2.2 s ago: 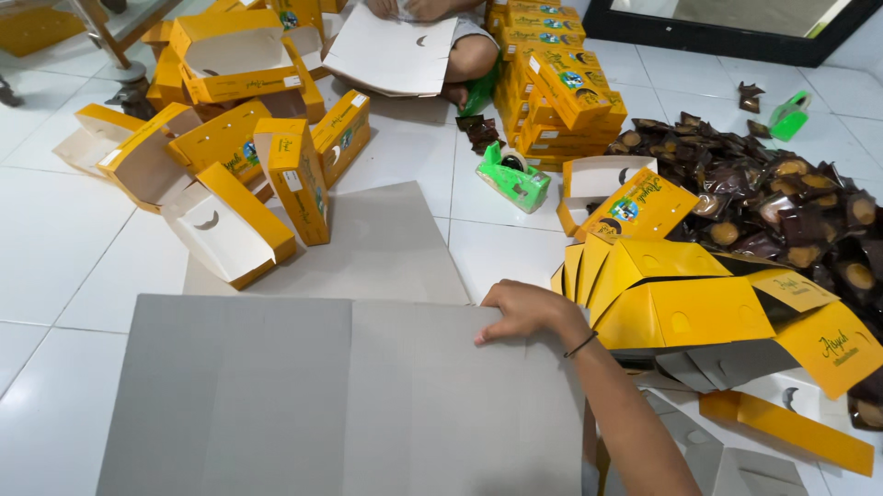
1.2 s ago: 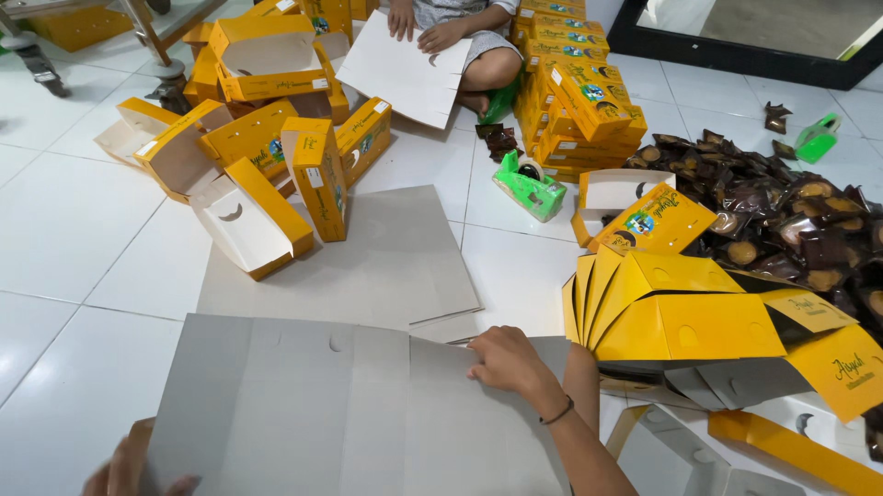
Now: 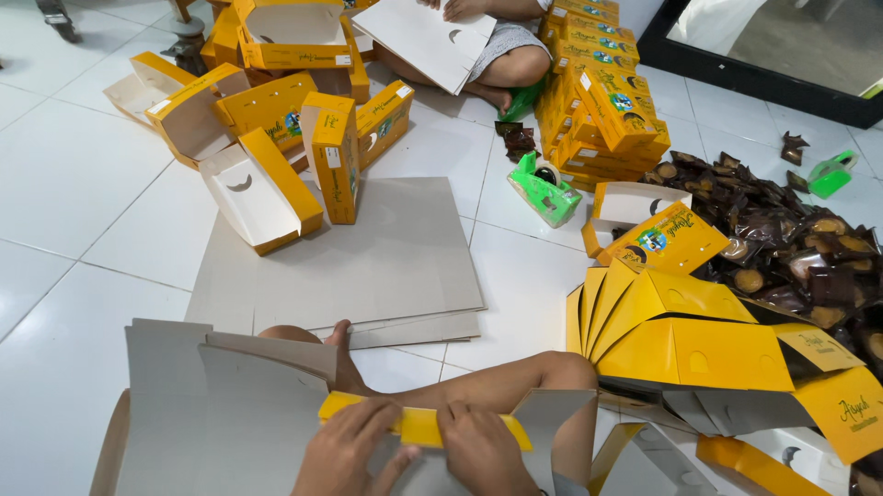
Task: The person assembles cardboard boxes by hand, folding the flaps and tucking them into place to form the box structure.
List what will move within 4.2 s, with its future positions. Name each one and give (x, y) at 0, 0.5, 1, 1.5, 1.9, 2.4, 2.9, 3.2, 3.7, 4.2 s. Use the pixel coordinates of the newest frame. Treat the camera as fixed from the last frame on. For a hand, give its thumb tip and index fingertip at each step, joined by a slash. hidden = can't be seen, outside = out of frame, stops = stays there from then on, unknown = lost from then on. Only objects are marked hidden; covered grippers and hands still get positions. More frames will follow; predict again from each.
stack of yellow and grey cardboard box blanks: (310, 427) (288, 439) (286, 447) (297, 426) (290, 421) (296, 428) (296, 426) (296, 426) (292, 429) (290, 450)
left hand: (420, 455)/(400, 421) (436, 428)/(405, 446) (408, 443)/(401, 428) (392, 429)/(390, 426) (378, 390)/(384, 383) (387, 411)/(379, 424) (383, 408)/(374, 425) (387, 409)/(376, 425) (395, 414)/(383, 418) (398, 414)/(372, 437)
right hand: (462, 443)/(449, 430) (435, 453)/(434, 432) (403, 416)/(427, 424) (399, 404)/(416, 434) (394, 404)/(417, 427) (400, 403)/(415, 426) (401, 392)/(426, 426) (407, 395)/(426, 426) (462, 335)/(474, 330) (468, 415)/(510, 436)

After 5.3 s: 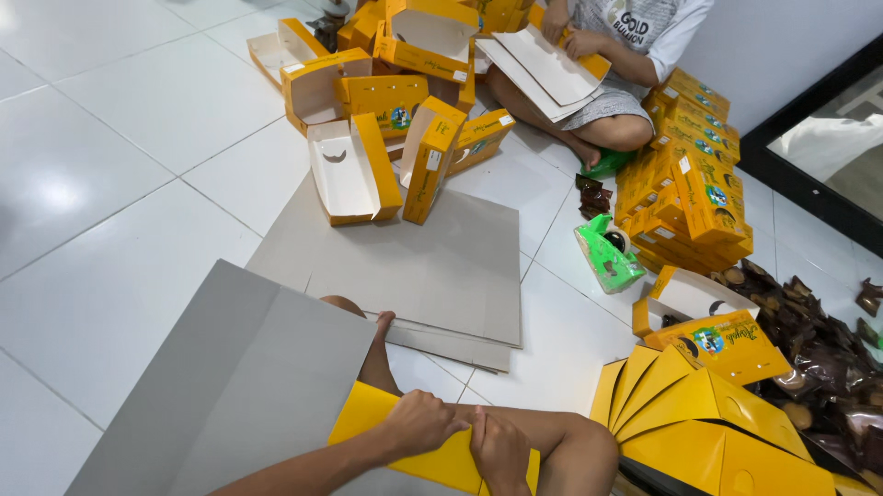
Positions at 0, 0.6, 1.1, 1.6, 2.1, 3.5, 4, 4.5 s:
stack of yellow and grey cardboard box blanks: (290, 413) (313, 396) (321, 457) (348, 461) (350, 456) (340, 432) (333, 448) (323, 457)
left hand: (470, 432)/(438, 436) (474, 356)/(470, 347) (391, 374)/(397, 383) (378, 412)/(363, 406) (432, 393)/(398, 400) (382, 297)/(343, 306) (306, 361)/(285, 386) (370, 361)/(352, 367)
right hand: (481, 419)/(484, 446) (543, 428)/(538, 425) (560, 463)/(544, 490) (553, 468)/(550, 490) (543, 461)/(549, 492) (416, 400)/(424, 425) (417, 401)/(424, 421) (419, 408)/(425, 423)

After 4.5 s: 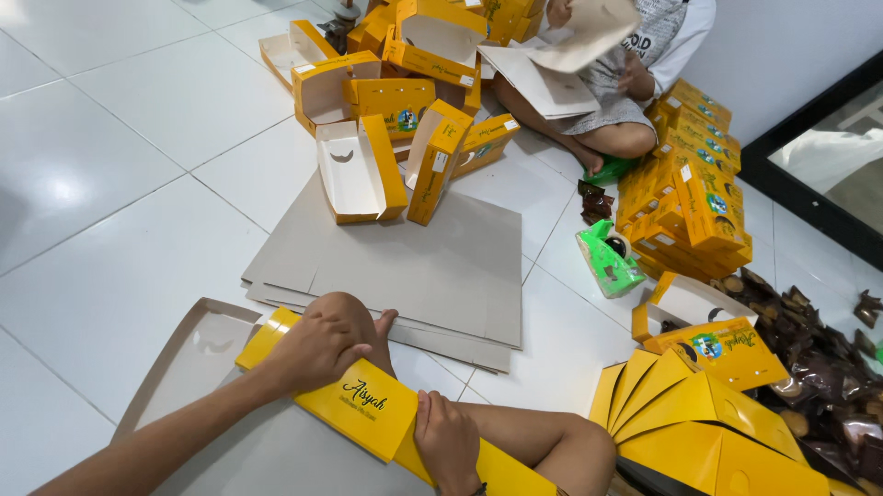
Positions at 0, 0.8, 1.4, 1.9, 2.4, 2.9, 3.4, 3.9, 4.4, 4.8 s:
stack of yellow and grey cardboard box blanks: (324, 448) (338, 446) (353, 460) (359, 460) (344, 452) (367, 341) (440, 315) (489, 320) (478, 324) (412, 291)
left hand: (375, 356)/(357, 361) (428, 409)/(398, 399) (416, 410)/(393, 400) (414, 403)/(399, 391) (286, 341)/(267, 339) (233, 269)/(223, 297) (407, 355)/(409, 352) (436, 408)/(443, 384) (410, 425)/(400, 387) (355, 279)/(360, 279)
right hand: (420, 405)/(425, 420) (425, 402)/(429, 416) (531, 466)/outside (550, 469)/(549, 478) unknown

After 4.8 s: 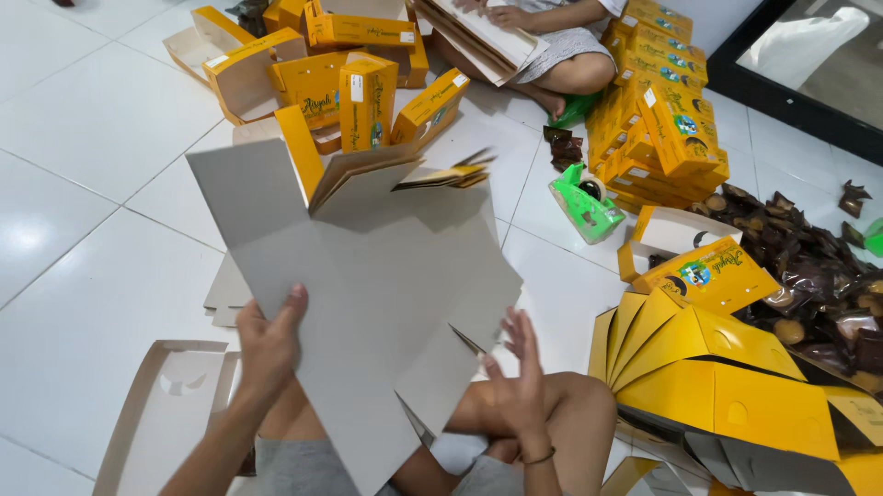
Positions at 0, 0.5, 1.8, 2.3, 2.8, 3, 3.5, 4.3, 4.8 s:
stack of yellow and grey cardboard box blanks: (366, 289) (331, 296) (487, 260) (439, 253) (439, 257) (441, 256) (441, 237) (417, 285) (430, 269)
single yellow cardboard box blank: hidden hidden hidden hidden hidden hidden (442, 280) (498, 250) (489, 209)
left hand: (298, 293)/(307, 291) (123, 268)/(118, 230) (457, 329)/(419, 299) (412, 331)/(393, 295) (418, 327)/(416, 314) (423, 317)/(414, 313) (410, 328)/(401, 308) (438, 387)/(449, 373) (443, 388)/(452, 371)
right hand: (488, 363)/(525, 319) (489, 326)/(505, 291) (482, 343)/(483, 337) (412, 361)/(409, 311) (415, 363)/(416, 321) (414, 360)/(419, 322) (477, 309)/(465, 316) (552, 305)/(539, 327) (510, 303)/(499, 313)

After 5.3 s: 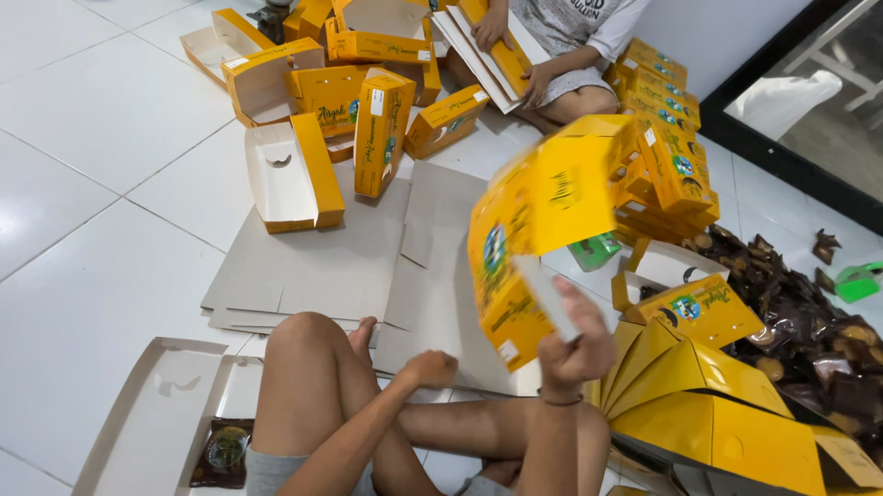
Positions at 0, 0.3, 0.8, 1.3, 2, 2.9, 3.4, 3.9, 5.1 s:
single yellow cardboard box blank: (531, 234) (457, 268) (461, 256) (461, 269) (475, 264) (477, 268) (477, 271) (474, 268) (471, 301)
left hand: (453, 376)/(455, 368) (383, 275)/(413, 281) (432, 309)/(432, 313) (429, 335)/(431, 347) (451, 336)/(452, 343) (459, 325)/(433, 298) (451, 324)/(441, 310) (423, 310)/(429, 309) (435, 307)/(443, 312)
right hand: (570, 324)/(559, 312) (432, 364)/(416, 353) (494, 334)/(490, 351) (449, 346)/(449, 363) (457, 339)/(451, 331) (444, 341)/(440, 330) (430, 358)/(424, 354) (431, 354)/(426, 340) (428, 347)/(428, 337)

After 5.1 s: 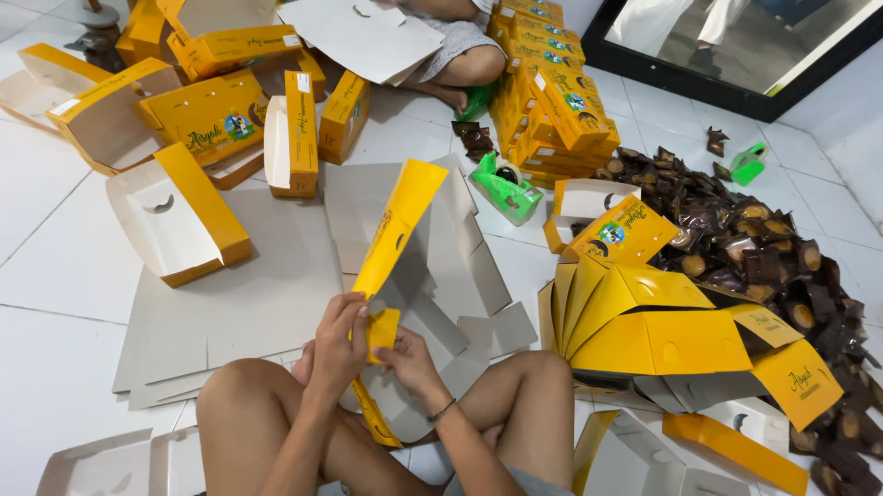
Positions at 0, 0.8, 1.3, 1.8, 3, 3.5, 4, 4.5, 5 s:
single yellow cardboard box blank: (403, 296) (414, 304) (430, 307) (422, 309) (423, 303) (428, 304) (431, 305) (436, 315) (423, 310)
left hand: (364, 316)/(375, 317) (372, 339)/(370, 331) (387, 337)/(395, 334) (388, 332)/(391, 334) (381, 329)/(386, 331) (381, 337)/(387, 342) (389, 338)/(392, 337) (406, 345)/(401, 349) (382, 350)/(384, 358)
right hand: (375, 354)/(372, 343) (375, 353)/(371, 345) (396, 341)/(395, 329) (405, 336)/(399, 327) (393, 331)/(386, 334) (386, 351)/(392, 335) (396, 349)/(398, 338) (405, 351)/(416, 325) (391, 365)/(403, 328)

